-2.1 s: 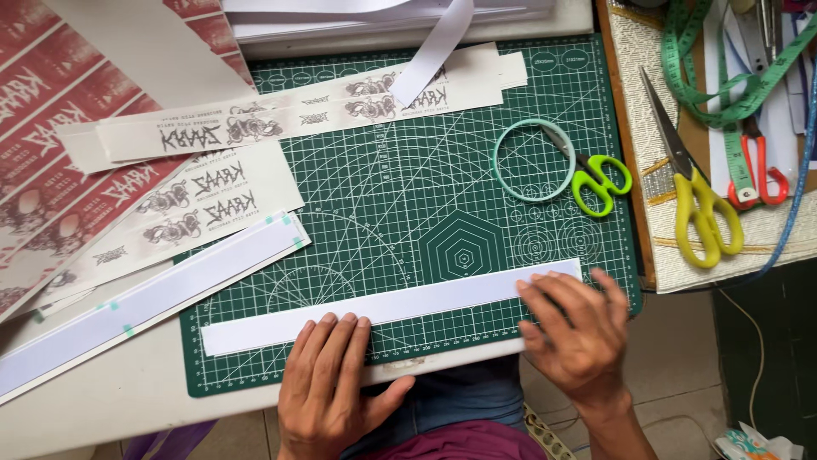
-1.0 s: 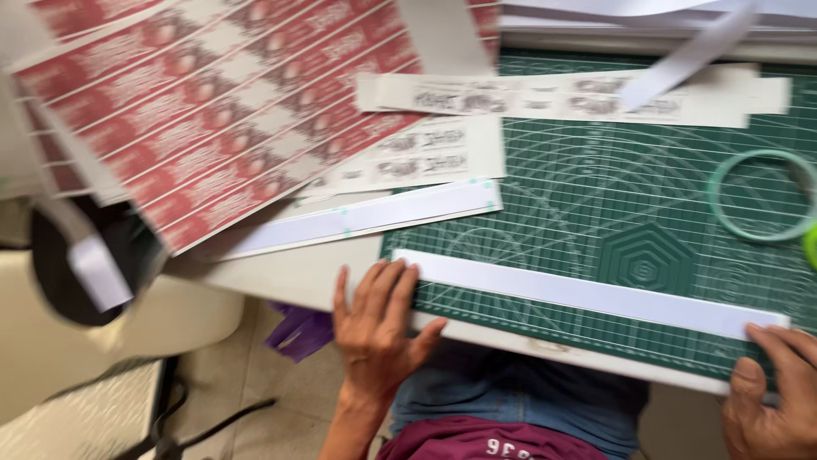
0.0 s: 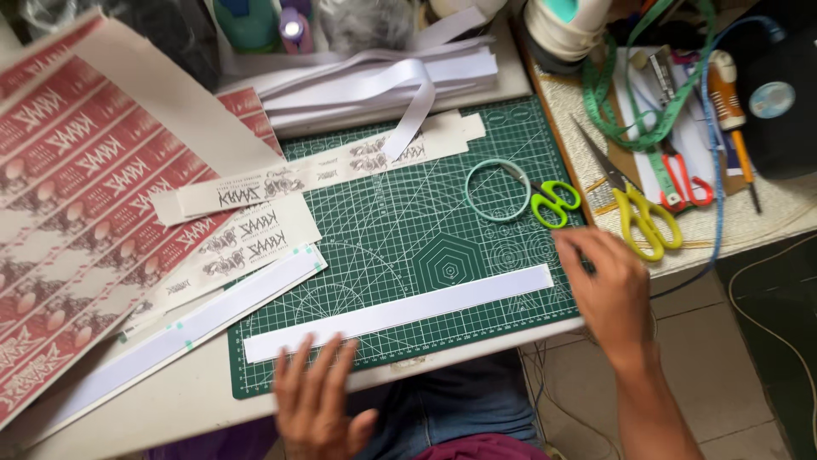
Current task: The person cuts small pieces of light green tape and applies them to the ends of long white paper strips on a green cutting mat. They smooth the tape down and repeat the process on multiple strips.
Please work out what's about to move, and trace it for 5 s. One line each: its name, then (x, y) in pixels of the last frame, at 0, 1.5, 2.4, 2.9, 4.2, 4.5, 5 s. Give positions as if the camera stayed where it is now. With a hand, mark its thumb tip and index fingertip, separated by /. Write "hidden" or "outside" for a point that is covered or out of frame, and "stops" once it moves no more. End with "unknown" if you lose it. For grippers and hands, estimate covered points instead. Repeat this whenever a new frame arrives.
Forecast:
light green tape roll: (498, 190) (443, 302) (450, 309) (458, 365) (447, 431) (428, 436) (429, 444)
small green-handled scissors: (546, 198) (546, 198) (546, 198) (546, 198) (545, 196) (539, 192) (532, 417)
left hand: (371, 409)/(347, 341) (494, 376)/(431, 307) (484, 389)/(454, 329) outside/(465, 358) outside/(451, 391) outside/(417, 386) outside/(422, 382)
right hand: (561, 243)/(563, 231) (510, 342)/(490, 315) (487, 351)/(479, 331) (475, 360)/(475, 342) (555, 212)/(559, 187) (548, 208)/(548, 182) outside/(493, 398)

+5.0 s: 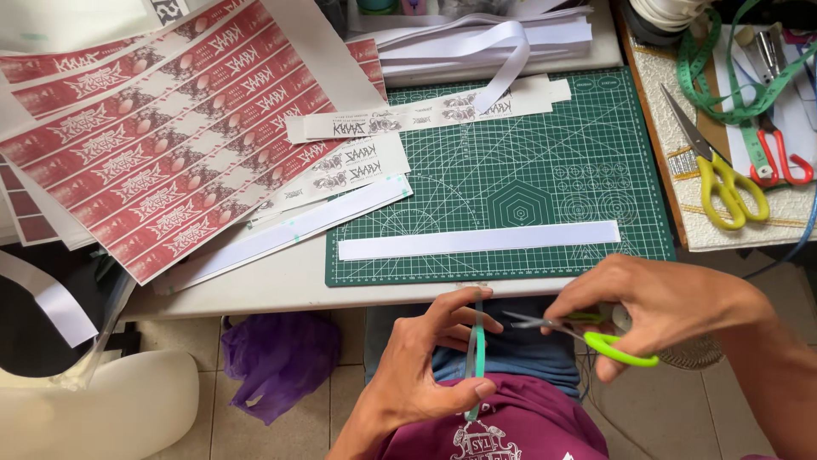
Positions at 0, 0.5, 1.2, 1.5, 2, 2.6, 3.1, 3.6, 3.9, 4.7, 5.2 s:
light green tape roll: (476, 364) (490, 372) (486, 360) (494, 350) (492, 348) (489, 371) (497, 377) (481, 373) (485, 378) (485, 382) (473, 342)
small green-handled scissors: (581, 332) (571, 337) (589, 328) (545, 303) (524, 296) (524, 288) (523, 289) (575, 348) (563, 349) (560, 346) (573, 324)
left hand: (490, 386)/(484, 285) (509, 400)/(507, 297) (509, 392)/(490, 282) (520, 389)/(490, 280) (520, 388)/(491, 286) (511, 391)/(498, 305) (512, 416)/(503, 307) (491, 409)/(484, 300) (496, 417)/(489, 305) (495, 421)/(492, 313) (498, 381)/(458, 276)
right hand: (605, 386)/(544, 324) (597, 388)/(538, 327) (597, 383)/(539, 325) (521, 331)/(510, 286) (501, 325)/(491, 272) (503, 316)/(489, 255) (506, 322)/(482, 259) (588, 403)/(537, 348) (587, 406)/(533, 350) (572, 396)/(527, 348) (568, 379)/(524, 324)

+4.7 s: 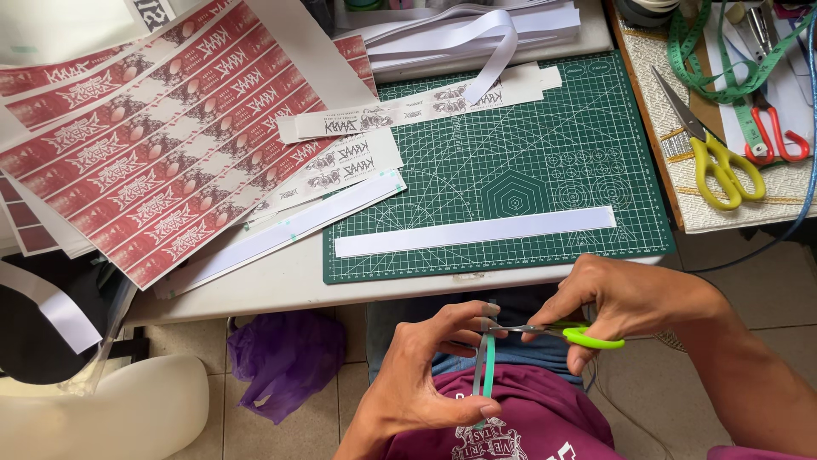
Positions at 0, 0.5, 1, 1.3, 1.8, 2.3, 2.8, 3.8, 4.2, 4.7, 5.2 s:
light green tape roll: (485, 371) (471, 331) (469, 315) (478, 326) (488, 346) (488, 363) (472, 368) (480, 370) (481, 349) (480, 348) (484, 358)
small green-handled scissors: (559, 332) (570, 309) (522, 295) (520, 293) (515, 279) (518, 282) (570, 341) (557, 333) (536, 301) (514, 295) (515, 286)
left hand: (495, 409)/(490, 302) (498, 370)/(455, 266) (495, 341)/(457, 269) (506, 359)/(460, 263) (511, 383)/(468, 273) (507, 394)/(463, 273) (486, 399)/(431, 265) (494, 405)/(442, 268) (508, 386)/(437, 275) (508, 384)/(438, 269) (507, 391)/(444, 273)
right hand: (573, 381)/(528, 336) (567, 365)/(522, 311) (491, 321)/(491, 281) (495, 311)/(495, 280) (492, 303)/(493, 260) (494, 310)/(496, 260) (586, 398)/(538, 347) (566, 382)/(527, 338) (511, 334)/(492, 269) (491, 327)/(482, 273) (496, 311)/(492, 259)

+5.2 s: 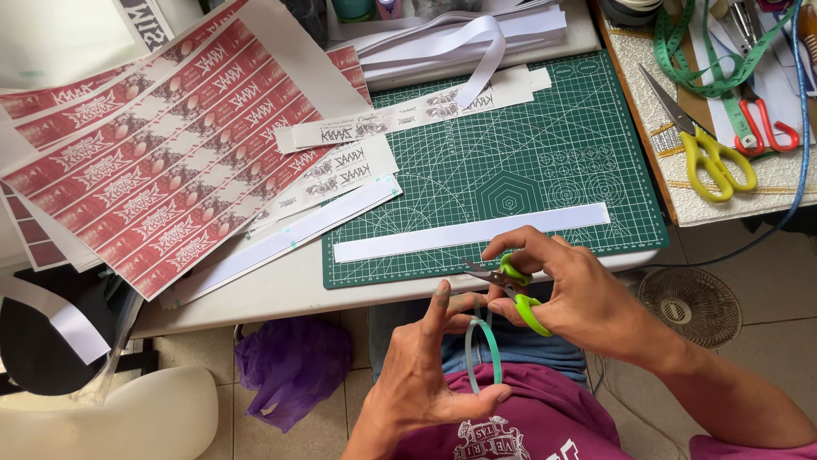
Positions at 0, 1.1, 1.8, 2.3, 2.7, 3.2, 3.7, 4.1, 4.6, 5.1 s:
light green tape roll: (483, 356) (467, 365) (474, 369) (469, 357) (462, 325) (456, 314) (469, 330) (476, 331) (477, 335) (476, 337)
small green-handled scissors: (511, 284) (564, 342) (548, 338) (562, 334) (522, 296) (499, 306) (507, 297) (508, 288) stops
left hand: (507, 389)/(439, 273) (481, 397)/(398, 272) (488, 400)/(410, 271) (486, 393)/(397, 270) (494, 362)/(396, 290) (489, 342)/(414, 309) (496, 360)/(392, 285) (495, 363)/(382, 269) (496, 368)/(393, 262) (497, 368)/(390, 268)
right hand: (493, 309)/(488, 258) (568, 398)/(527, 338) (553, 389)/(512, 333) (575, 390)/(521, 329) (498, 337)/(485, 240) (482, 329)/(480, 236) (484, 319)/(489, 220) (482, 308)/(497, 207) (485, 303)/(498, 200) (484, 303)/(496, 200)

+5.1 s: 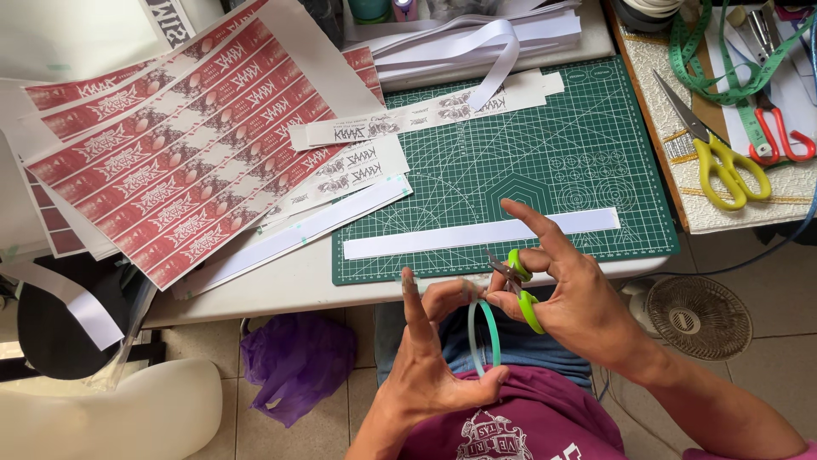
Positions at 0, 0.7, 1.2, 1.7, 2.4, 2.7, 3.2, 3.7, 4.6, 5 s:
light green tape roll: (484, 337) (489, 354) (492, 363) (494, 374) (488, 394) (490, 397) (490, 400) (489, 401) (470, 358) (463, 300)
small green-handled scissors: (517, 284) (518, 274) (512, 279) (510, 280) (572, 354) (565, 355) (562, 352) (558, 352) (588, 228) (579, 141)
left hand: (504, 369)/(400, 266) (510, 392)/(409, 290) (512, 398)/(405, 298) (514, 417)/(395, 312) (507, 450)/(374, 337) (510, 452)/(385, 336) (512, 458)/(390, 338) (511, 459)/(391, 338) (501, 401)/(364, 342) (493, 329)/(364, 295)
right hand: (492, 304)/(507, 201) (496, 299)/(500, 199) (493, 307)/(491, 191) (491, 317)/(480, 206) (592, 415)/(532, 356) (583, 416)/(524, 359) (583, 415)/(518, 363) (576, 408)/(515, 365) (576, 237)/(589, 219) (580, 144)/(586, 132)

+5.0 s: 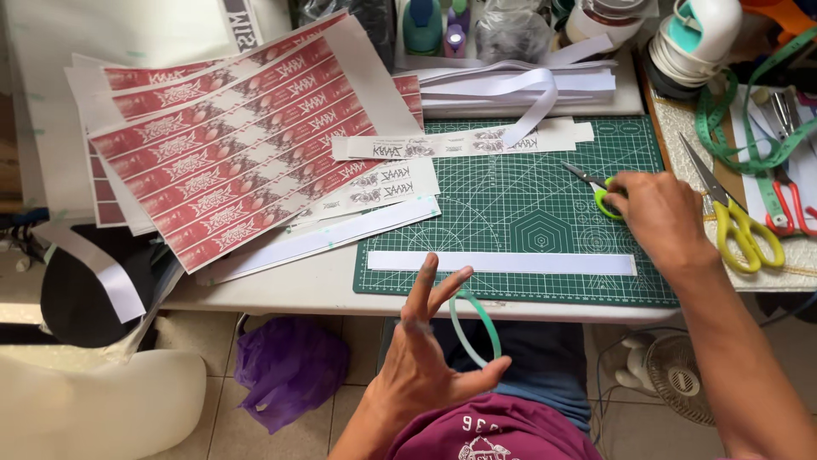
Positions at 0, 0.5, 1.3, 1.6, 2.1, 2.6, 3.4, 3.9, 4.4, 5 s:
light green tape roll: (475, 328) (499, 291) (630, 143) stops
left hand: (507, 360)/(401, 306) (530, 318)/(424, 252) (505, 358)/(460, 303) (510, 360)/(469, 308) (506, 345)/(474, 304) (535, 367)/(532, 311) (541, 376)/(542, 307) (544, 370)/(541, 296) (548, 368)/(532, 283) (550, 364)/(529, 282)
right hand: (603, 196)/(610, 186) (519, 342)/(513, 334) (510, 279)/(510, 265) (497, 279)/(505, 262) (556, 252)/(545, 220) (507, 254)/(493, 238) (501, 259)/(487, 245) (499, 259)/(486, 244) (499, 255)/(482, 238) (512, 261)/(517, 234)

